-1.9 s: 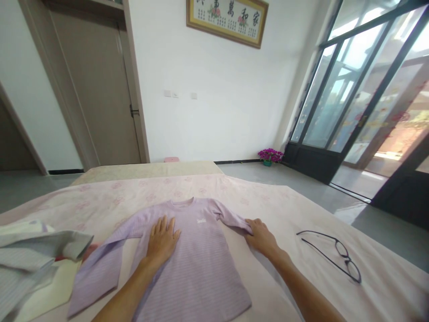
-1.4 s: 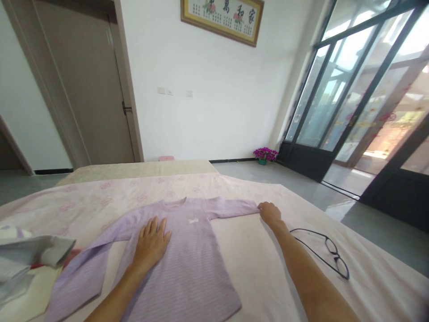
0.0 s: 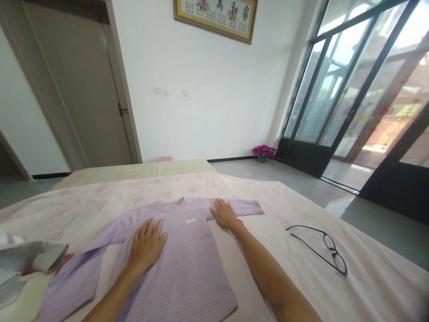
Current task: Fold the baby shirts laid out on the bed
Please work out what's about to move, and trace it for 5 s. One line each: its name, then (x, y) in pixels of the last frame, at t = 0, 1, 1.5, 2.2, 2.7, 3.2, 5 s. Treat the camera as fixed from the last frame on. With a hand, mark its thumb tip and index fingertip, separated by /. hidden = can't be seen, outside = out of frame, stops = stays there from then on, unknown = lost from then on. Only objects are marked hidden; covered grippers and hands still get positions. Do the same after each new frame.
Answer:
lilac long-sleeved baby shirt: (178, 253) (171, 259) (171, 259) (163, 263) (160, 265) (161, 263) (169, 259)
left hand: (164, 234)/(160, 221) (138, 230)/(142, 218) (44, 269)/(55, 256) (63, 272)/(70, 261) (44, 263)/(50, 259) (47, 250)/(38, 255) (142, 220)/(139, 213)

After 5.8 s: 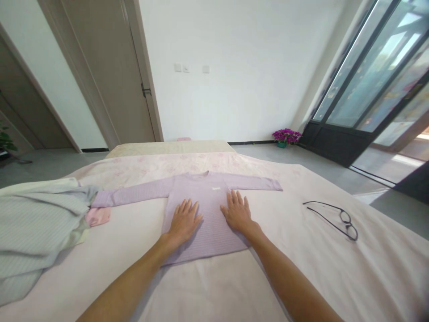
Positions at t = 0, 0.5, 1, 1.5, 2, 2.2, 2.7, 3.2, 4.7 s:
left hand: (200, 216)/(197, 203) (180, 232)/(179, 216) (176, 236)/(177, 221) stops
right hand: (222, 207)/(228, 195) (234, 216)/(233, 203) (237, 217)/(234, 206) (237, 216)/(235, 206) (238, 215)/(235, 206) (238, 215)/(235, 206) (232, 206)/(229, 200) (207, 189)/(210, 181) (204, 180)/(211, 173)

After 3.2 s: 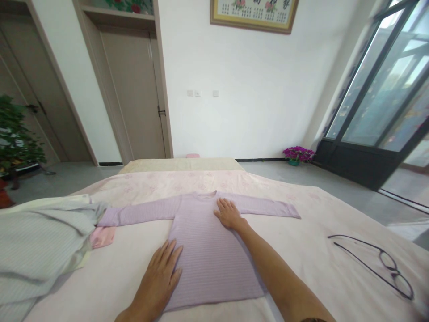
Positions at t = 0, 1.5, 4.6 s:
left hand: (178, 267)/(182, 248) (178, 267)/(182, 247) (154, 258)/(155, 257)
right hand: (215, 211)/(218, 202) (211, 201)/(218, 194) (213, 216)/(215, 216)

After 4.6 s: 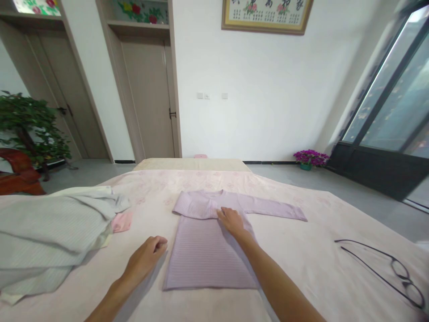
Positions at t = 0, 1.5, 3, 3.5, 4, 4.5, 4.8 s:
lilac long-sleeved baby shirt: (211, 236) (225, 238) (223, 232) stops
left hand: (165, 244)/(166, 245) (204, 224)/(204, 230) (200, 196)/(197, 194) (210, 208)/(204, 199) (210, 203)/(205, 195) (203, 214)/(200, 203) (200, 240)/(201, 225)
right hand: (219, 212)/(220, 213) (236, 179)/(237, 174) (205, 267)/(209, 268) (207, 274)/(210, 272) (207, 275)/(206, 272) (207, 271)/(202, 267) (207, 272)/(201, 267)

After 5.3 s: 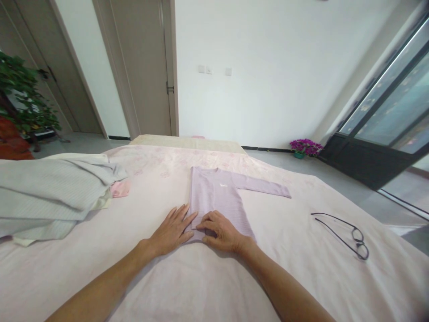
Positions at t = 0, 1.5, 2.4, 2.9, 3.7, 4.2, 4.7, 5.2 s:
left hand: (192, 233)/(197, 214) (203, 195)/(205, 186) (193, 158)/(197, 158) (197, 147)/(199, 148) (221, 209)/(228, 205) (219, 219)/(230, 216) (216, 223)/(224, 225) (220, 239)/(227, 232)
right hand: (204, 240)/(197, 229) (254, 172)/(258, 168) (239, 219)/(238, 205) (217, 215)/(215, 213) unknown

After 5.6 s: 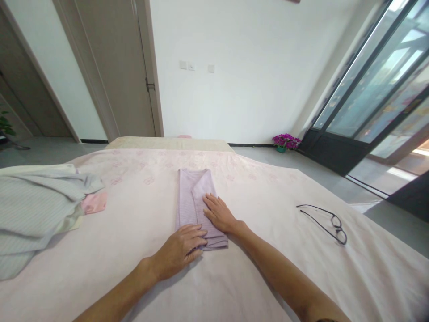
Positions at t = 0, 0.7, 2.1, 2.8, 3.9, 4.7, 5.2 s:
left hand: (201, 251)/(209, 245) (222, 246)/(220, 245) (223, 236)/(222, 237) (217, 241)/(216, 245) (199, 222)/(205, 218) (211, 227)/(208, 234) (171, 229)/(181, 223)
right hand: (205, 210)/(204, 198) (232, 244)/(230, 241) (232, 250)/(230, 251) (235, 250)/(234, 252) (226, 200)/(219, 193) (205, 180)/(207, 173) (224, 205)/(215, 198)

